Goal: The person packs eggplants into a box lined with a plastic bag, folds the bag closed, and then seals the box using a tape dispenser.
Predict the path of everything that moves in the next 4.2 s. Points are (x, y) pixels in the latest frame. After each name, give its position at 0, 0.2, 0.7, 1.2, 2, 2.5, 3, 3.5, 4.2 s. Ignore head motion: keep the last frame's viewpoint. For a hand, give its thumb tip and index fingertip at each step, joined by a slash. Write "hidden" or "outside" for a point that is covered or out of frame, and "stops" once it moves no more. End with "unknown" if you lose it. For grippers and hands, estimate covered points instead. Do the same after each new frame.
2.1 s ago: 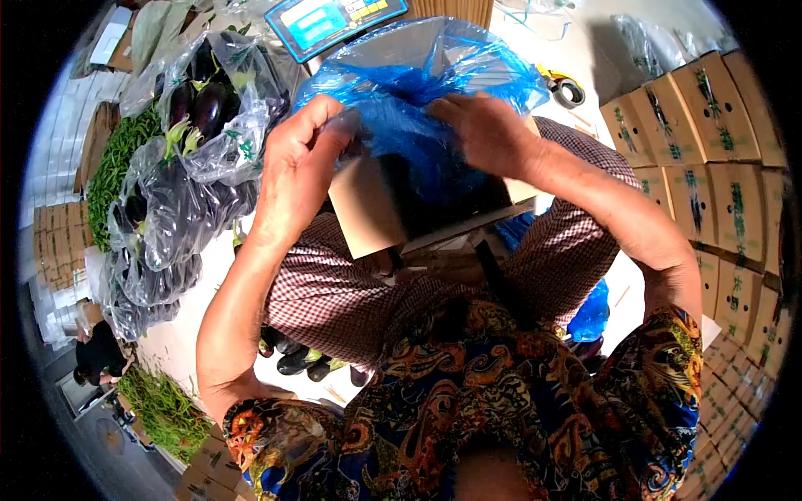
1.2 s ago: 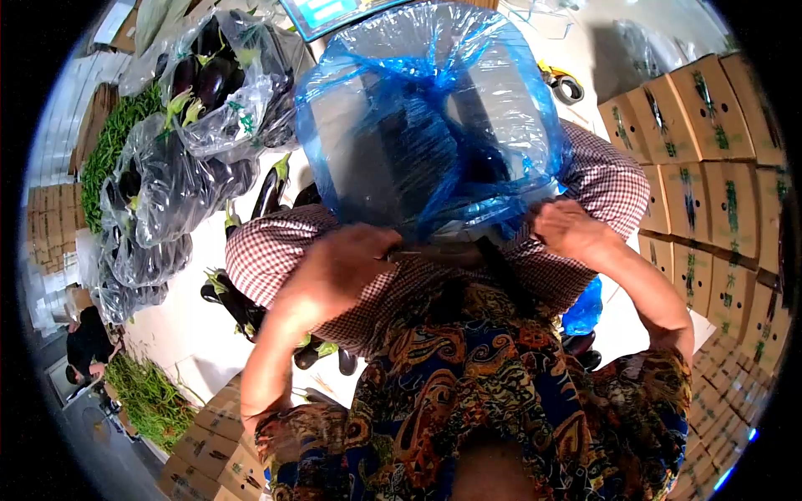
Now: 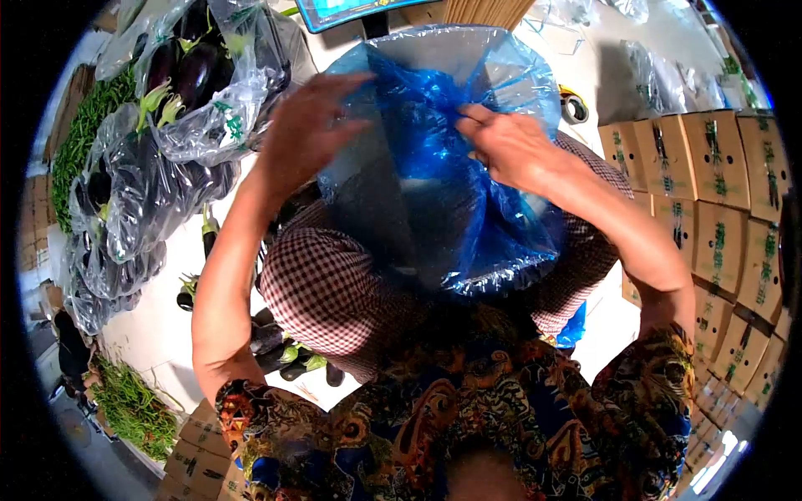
blue plastic liner bag: (441, 157) (440, 157) (451, 156) (454, 157) (449, 122) (450, 118) (452, 135) (427, 154) (427, 154)
long eggplant with a tan scar: hidden hidden hidden hidden (236, 220) (240, 209) (234, 206) (176, 241) (452, 143)
left hand: (362, 123)/(367, 77) (406, 111)/(427, 80) (397, 154)/(396, 152) (234, 183)/(238, 173) (296, 304)/(272, 304) (246, 219)/(229, 213) (245, 217)/(224, 205) (200, 238)/(155, 221) (400, 244)/(423, 197)
right hand: (471, 146)/(471, 136) (482, 168)/(473, 161) (554, 151)/(541, 134) (452, 170)/(443, 151) (483, 191)/(470, 178) (494, 196)/(481, 183) (468, 182)/(456, 171) (426, 197)/(439, 199) (460, 116)/(442, 135)

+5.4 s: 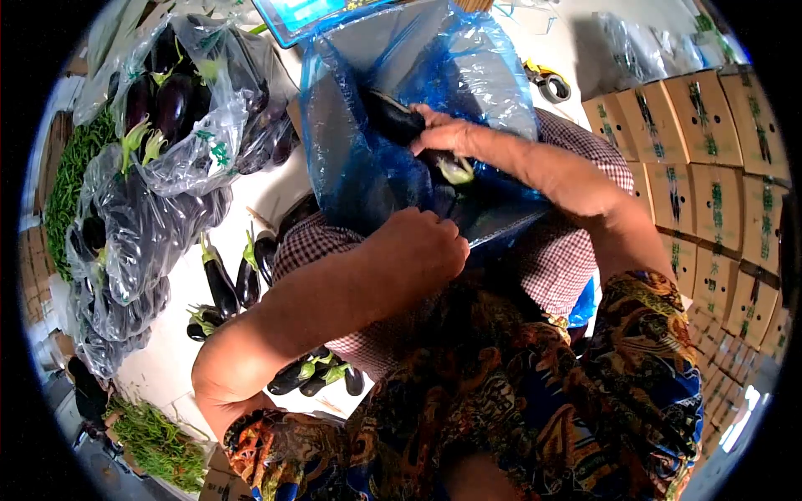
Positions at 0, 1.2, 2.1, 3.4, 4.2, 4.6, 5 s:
blue plastic liner bag: (420, 138) (417, 168) (429, 165) (449, 128) stops
long glossy eggplant: (219, 282) (219, 282) (219, 282) (217, 287) (239, 312) (223, 304) (333, 158)
left hand: (439, 263)/(440, 254) (442, 295)/(433, 294) (446, 290)/(436, 289) (235, 299)/(222, 299) (238, 329)/(243, 327) (221, 351)/(237, 324) (259, 237)/(266, 142)

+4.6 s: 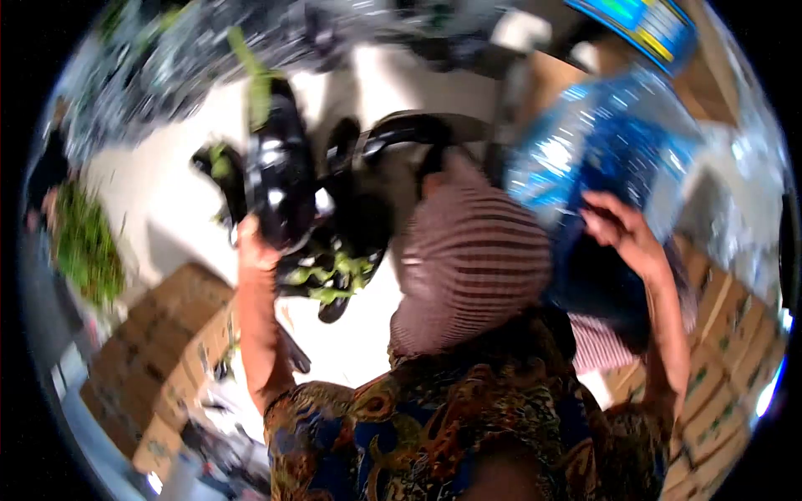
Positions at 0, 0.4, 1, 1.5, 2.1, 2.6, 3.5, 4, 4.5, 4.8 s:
blue plastic liner bag: (608, 182) (608, 182) (608, 182) (576, 186) (580, 187) (597, 191) (590, 205) stops
long glossy eggplant: (278, 157) (638, 178) (635, 178) (608, 153) (604, 154) (633, 165) hidden hidden hidden hidden
eggplant with a long thin stem: hidden hidden hidden hidden hidden hidden (338, 123) (329, 129) (332, 102) (332, 102)
small dark eggplant: (341, 144) (341, 144) (341, 144) (341, 144) (341, 144) (341, 144) (341, 144) (341, 144) (305, 150) (286, 188)
left hand: (248, 211)/(276, 188) (553, 172)/(600, 96) (605, 161)/(615, 139) (569, 166)/(589, 157) (577, 164)/(593, 151) (600, 147)/(617, 128) (334, 148)/(332, 109) (360, 124)/(361, 96) (316, 160)/(297, 158) (283, 203)/(267, 196)
right hand: (592, 221)/(585, 202) (713, 211)/(670, 189) (614, 198)/(627, 182) (592, 187)/(620, 156) (588, 195)/(605, 161) (621, 215)/(618, 199) (591, 176)/(585, 169) (581, 208)/(583, 200) (580, 217)/(578, 196) (584, 218)/(576, 191)

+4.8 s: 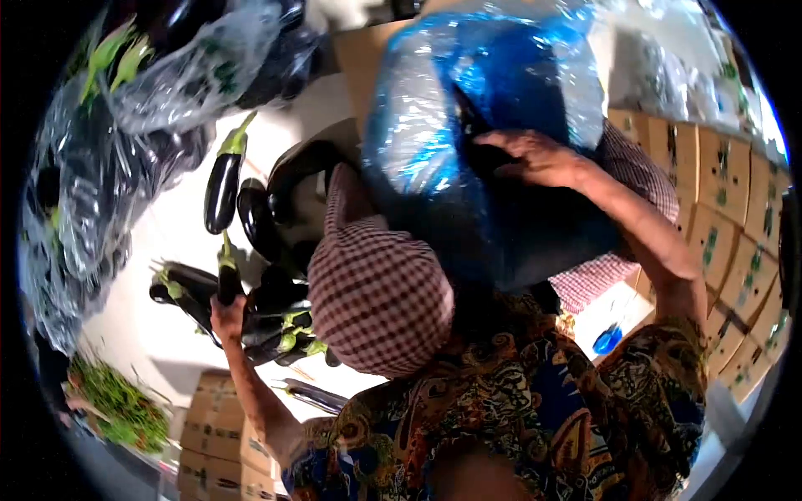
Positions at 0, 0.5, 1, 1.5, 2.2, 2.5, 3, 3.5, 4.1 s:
blue plastic liner bag: (489, 138) (489, 138) (489, 138) (489, 138) (489, 138) (489, 138) (489, 138) (489, 138) (510, 146)
small dark eggplant: (229, 282) (291, 115) (483, 153) (461, 137) (499, 158) (479, 153) (494, 169) (483, 91) (507, 87)
left hand: (235, 297)/(220, 297) (322, 230)/(232, 91) (352, 155)/(349, 124) (319, 238)/(318, 216) (336, 244)/(332, 226) (334, 231)/(331, 214) (324, 233)/(323, 219) (307, 195)/(309, 181) (424, 59)/(418, 45)
right hand: (500, 170)/(478, 145) (527, 127)/(496, 79) (469, 158)/(476, 132) (452, 171)/(471, 137) (514, 178)/(513, 162) (472, 163)/(461, 159) (519, 183)/(506, 152) (485, 100)/(506, 68) (539, 42)/(533, 28)

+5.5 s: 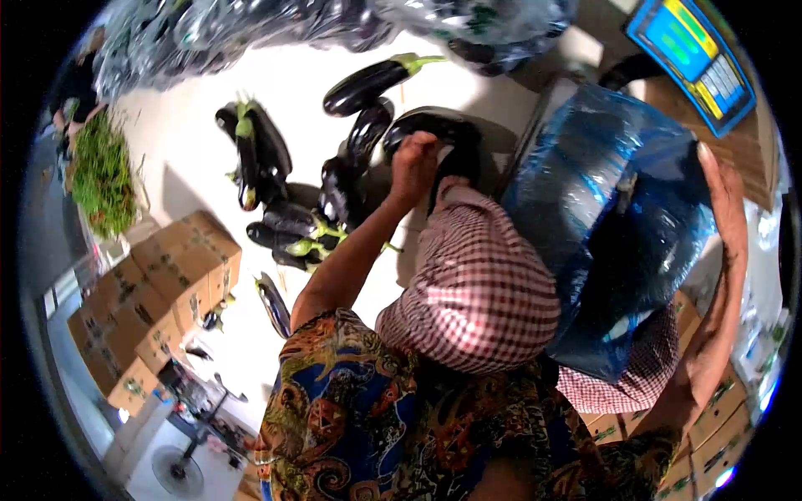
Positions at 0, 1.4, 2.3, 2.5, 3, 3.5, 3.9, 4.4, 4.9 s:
blue plastic liner bag: (614, 219) (624, 208) (645, 232) stops
thick eggplant with a scarred tip: (341, 190) (308, 208) hidden hidden hidden hidden hidden hidden outside
left hand: (434, 146)/(434, 139) (270, 192)/(325, 171) unknown
right hand: (701, 152)/(701, 160) (589, 270)/(590, 255) (651, 300)/(658, 268) (635, 314)/(644, 285) unknown

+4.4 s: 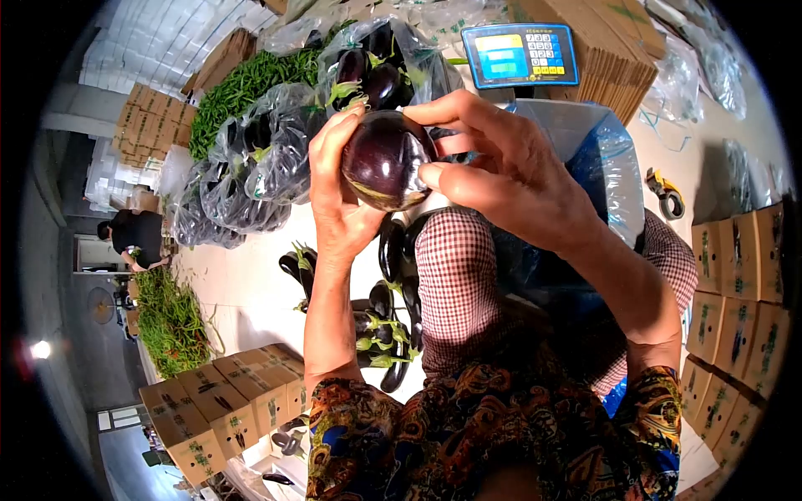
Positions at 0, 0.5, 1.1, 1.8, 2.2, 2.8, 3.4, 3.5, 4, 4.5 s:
thick eggplant with a scarred tip: (388, 160) (345, 180) (351, 390) hidden hidden hidden hidden hidden hidden hidden
eggplant with yellowish blotches: hidden hidden (396, 369) (396, 369) (394, 373) (396, 369) (382, 365) (364, 360) (345, 274) (566, 189)
left hand: (408, 177)/(353, 117) (374, 189)/(312, 150) (340, 388)/(351, 381) (345, 426)/(342, 425) (390, 383)/(385, 382) (402, 379)/(381, 369) (362, 371)/(388, 355) (338, 366)/(369, 344) (293, 279)/(350, 254) (410, 170)/(421, 153)
right hand: (439, 169)/(425, 128) (391, 180)/(364, 136) (473, 204)/(467, 206) (501, 205)/(499, 204) (511, 213)/(511, 195) (528, 212)/(536, 182) (523, 208)/(510, 201) (513, 213)/(498, 207) (491, 213)/(483, 210) (552, 163)/(553, 166)

